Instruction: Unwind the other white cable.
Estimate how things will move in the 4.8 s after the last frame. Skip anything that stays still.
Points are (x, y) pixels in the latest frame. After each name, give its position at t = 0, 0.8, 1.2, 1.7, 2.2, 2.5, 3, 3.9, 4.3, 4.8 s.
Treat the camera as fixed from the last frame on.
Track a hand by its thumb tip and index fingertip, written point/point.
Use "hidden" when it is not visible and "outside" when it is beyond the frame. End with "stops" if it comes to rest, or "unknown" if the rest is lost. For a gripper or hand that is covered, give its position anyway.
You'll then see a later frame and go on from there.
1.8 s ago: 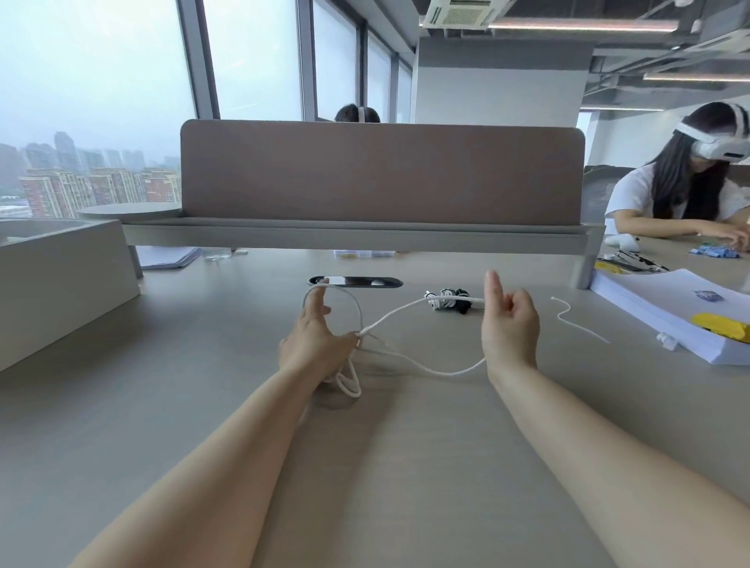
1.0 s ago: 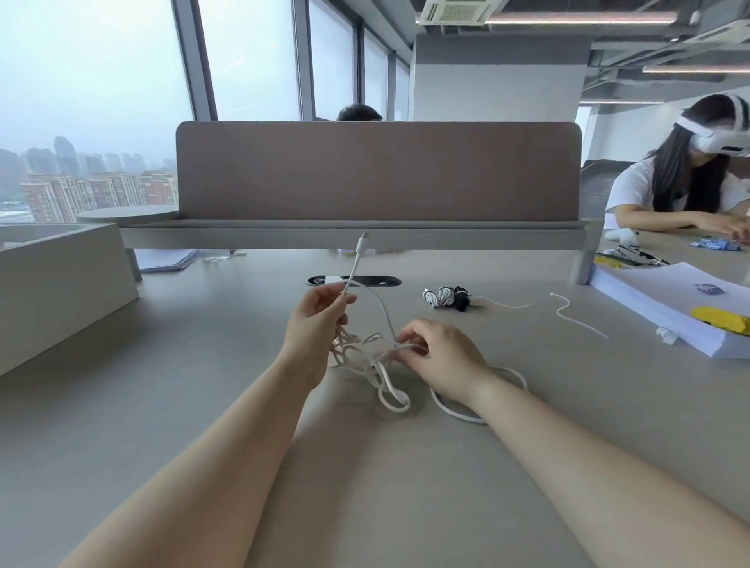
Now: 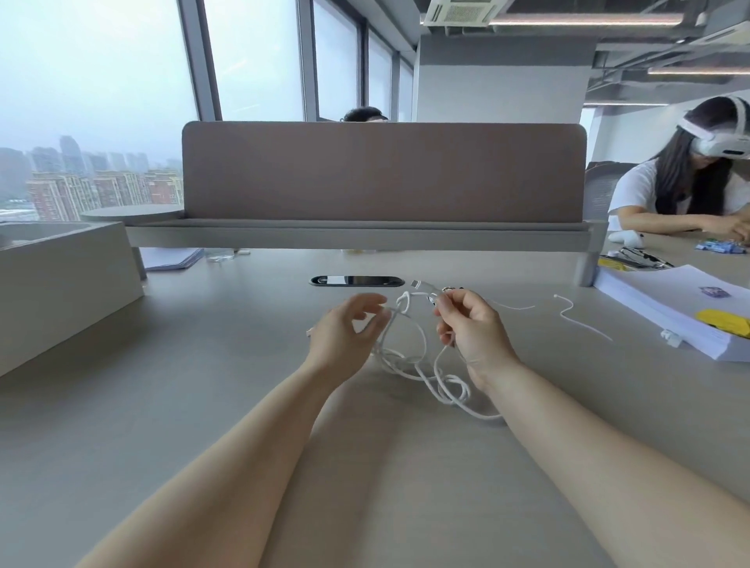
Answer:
white charging cable: (416, 361) (416, 367) (408, 355) (398, 356) (393, 350) (387, 340) (378, 339) (398, 350) (383, 343) (391, 336)
left hand: (391, 308)/(391, 303) (399, 320)/(398, 327) (380, 306)/(380, 314) (399, 317)/(385, 315) (380, 323)/(379, 324) (369, 315)/(368, 321) (360, 316)/(360, 323) (381, 312)/(385, 326) (355, 306)/(360, 319) (374, 301)/(363, 314)
right hand: (439, 298)/(436, 303) (411, 315)/(409, 312) (418, 325)/(416, 324) (403, 333)/(391, 307) (417, 311)/(431, 316) (433, 282)/(445, 305) (451, 301)/(452, 293) (394, 311)/(395, 325) (418, 271)/(413, 295) (412, 321)/(411, 302)

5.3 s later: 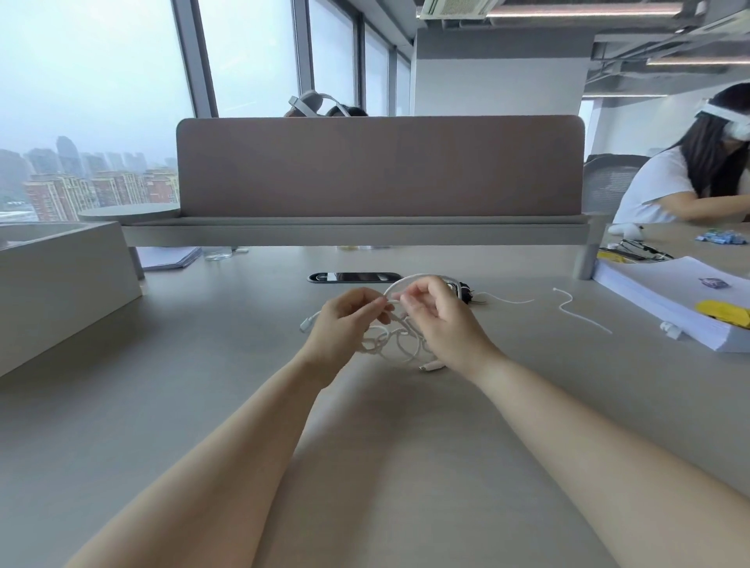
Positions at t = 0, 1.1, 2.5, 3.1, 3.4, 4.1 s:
white charging cable: (396, 328) (399, 330) (396, 359) (373, 346) (370, 346) (368, 339)
left hand: (380, 300)/(390, 310) (372, 303)/(370, 310) (382, 325)/(393, 329) (357, 322)/(365, 313) (354, 325)/(361, 321) (345, 327)/(355, 311)
right hand: (401, 298)/(398, 298) (429, 294)/(426, 301) (403, 290)/(408, 303) (401, 294)/(406, 317) (453, 250)/(454, 282) (428, 265)/(429, 287)

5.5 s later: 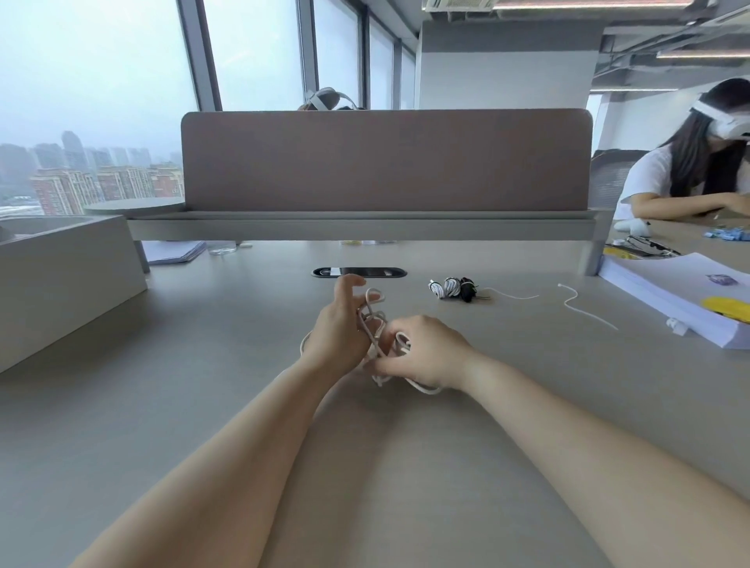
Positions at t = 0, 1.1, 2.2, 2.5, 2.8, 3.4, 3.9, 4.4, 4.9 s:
white charging cable: (379, 342) (380, 322) (376, 344) (349, 309) (358, 302) (364, 306) (380, 320) (400, 332) (397, 332)
left hand: (370, 325)/(364, 284) (358, 326)/(382, 304) (371, 309)/(365, 318) (328, 283)/(333, 296) (340, 277)/(346, 274) (345, 290)/(334, 267) (363, 293)/(357, 283) (357, 291)/(360, 284) (358, 283)/(368, 304)
right hand: (363, 362)/(389, 357) (451, 281)/(469, 293) (447, 276)/(436, 292) (422, 276)/(417, 293) (414, 315)/(417, 324) (445, 301)/(434, 280) (394, 293)/(396, 303) (426, 296)/(405, 301) (428, 305)/(408, 308)

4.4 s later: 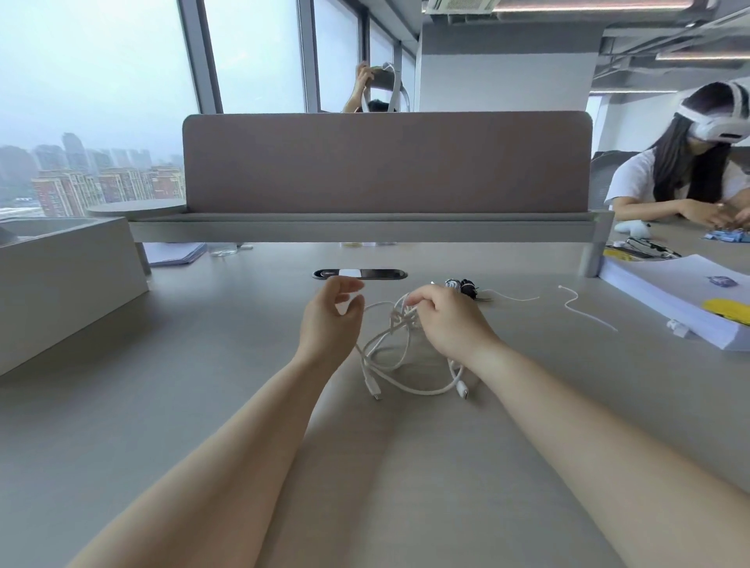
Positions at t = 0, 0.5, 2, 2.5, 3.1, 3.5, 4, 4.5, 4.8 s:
white charging cable: (401, 334) (398, 334) (392, 333) (410, 335) (419, 339) (409, 343) (415, 335) stops
left hand: (357, 293)/(360, 286) (358, 285)/(368, 305) (331, 289)/(342, 295) (366, 268)/(363, 293) (399, 310)/(411, 296) (378, 309)/(403, 298) (360, 292)/(366, 294) (324, 277)/(329, 282) (285, 283)/(293, 279)
right hand: (426, 298)/(405, 302) (428, 307)/(409, 310) (423, 277)/(426, 294) (439, 269)/(433, 287) (422, 280)/(412, 282) (420, 309)/(417, 306) (432, 315)/(435, 321) (473, 293)/(469, 303) (506, 293)/(504, 277)

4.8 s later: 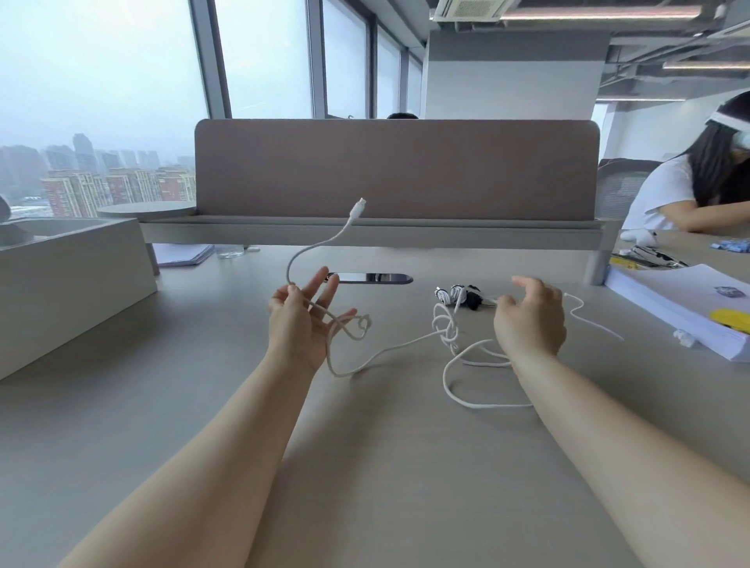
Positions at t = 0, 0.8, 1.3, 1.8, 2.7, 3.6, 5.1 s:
white charging cable: (422, 336) (420, 335) (419, 347) (414, 365) (412, 364) (413, 347) (433, 342)
left hand: (294, 287)/(302, 282) (344, 281)/(347, 284) (400, 308)/(409, 292) (392, 316)/(396, 321) (395, 300)/(395, 318) (343, 272)/(371, 281) (382, 298)/(386, 341)
right hand: (512, 300)/(511, 284) (422, 294)/(429, 315) (418, 302)/(413, 300) (413, 314)/(413, 318) (410, 306)/(412, 311) (412, 314)/(412, 318) (460, 280)/(449, 285)

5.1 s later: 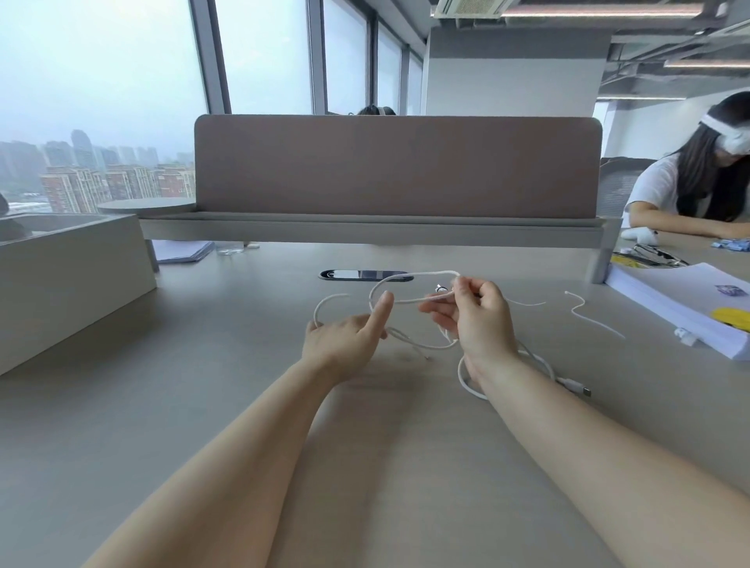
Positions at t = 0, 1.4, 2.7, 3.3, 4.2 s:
white charging cable: (434, 340) (428, 356) (420, 338) (420, 320) (416, 332)
left hand: (383, 295)/(387, 338) (293, 286)/(309, 297) (407, 309)/(405, 310) (378, 288)/(387, 268) (404, 309)/(397, 292)
right hand: (461, 278)/(450, 283) (409, 310)/(415, 309) (406, 302)/(412, 316) (419, 313)/(418, 301) (421, 306)/(413, 304)

